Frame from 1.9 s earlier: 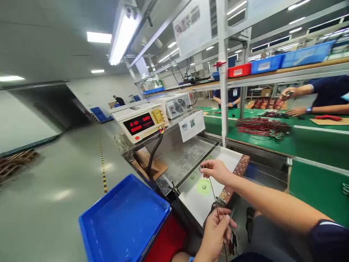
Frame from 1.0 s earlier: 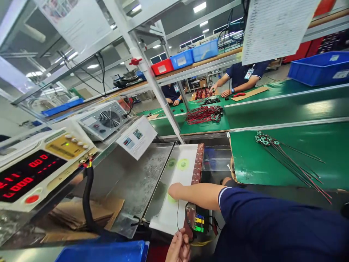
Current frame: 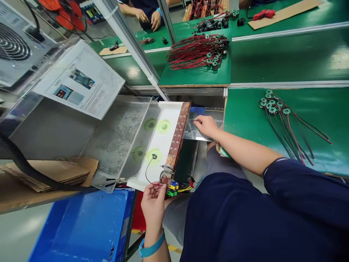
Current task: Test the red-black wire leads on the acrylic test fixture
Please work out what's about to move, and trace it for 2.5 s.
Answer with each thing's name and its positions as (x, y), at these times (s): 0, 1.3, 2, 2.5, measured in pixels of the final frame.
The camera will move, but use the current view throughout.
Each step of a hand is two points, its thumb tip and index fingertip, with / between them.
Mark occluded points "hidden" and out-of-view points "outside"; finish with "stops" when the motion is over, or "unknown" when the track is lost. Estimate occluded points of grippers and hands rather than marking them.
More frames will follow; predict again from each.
red-black wire lead with round end: (147, 172) (154, 173) stops

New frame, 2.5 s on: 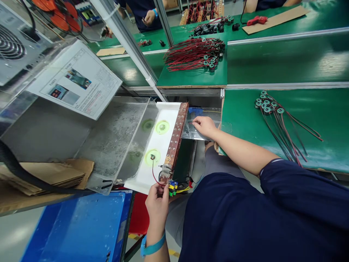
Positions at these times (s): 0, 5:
red-black wire lead with round end: (153, 172) (137, 137)
right hand: (194, 123)/(193, 123) (144, 130)/(147, 127)

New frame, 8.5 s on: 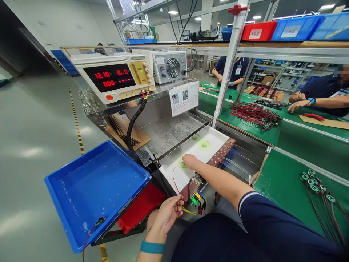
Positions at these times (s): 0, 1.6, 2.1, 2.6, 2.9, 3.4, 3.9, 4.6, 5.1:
red-black wire lead with round end: (174, 177) hidden (192, 172) stops
right hand: (187, 164)/(186, 162) (222, 161)/(219, 161) (223, 162)/(220, 161) (222, 161)/(220, 161) (222, 161)/(220, 161) (222, 162)/(220, 162) (223, 162)/(220, 162) (224, 162)/(219, 162) (218, 160)/(217, 161)

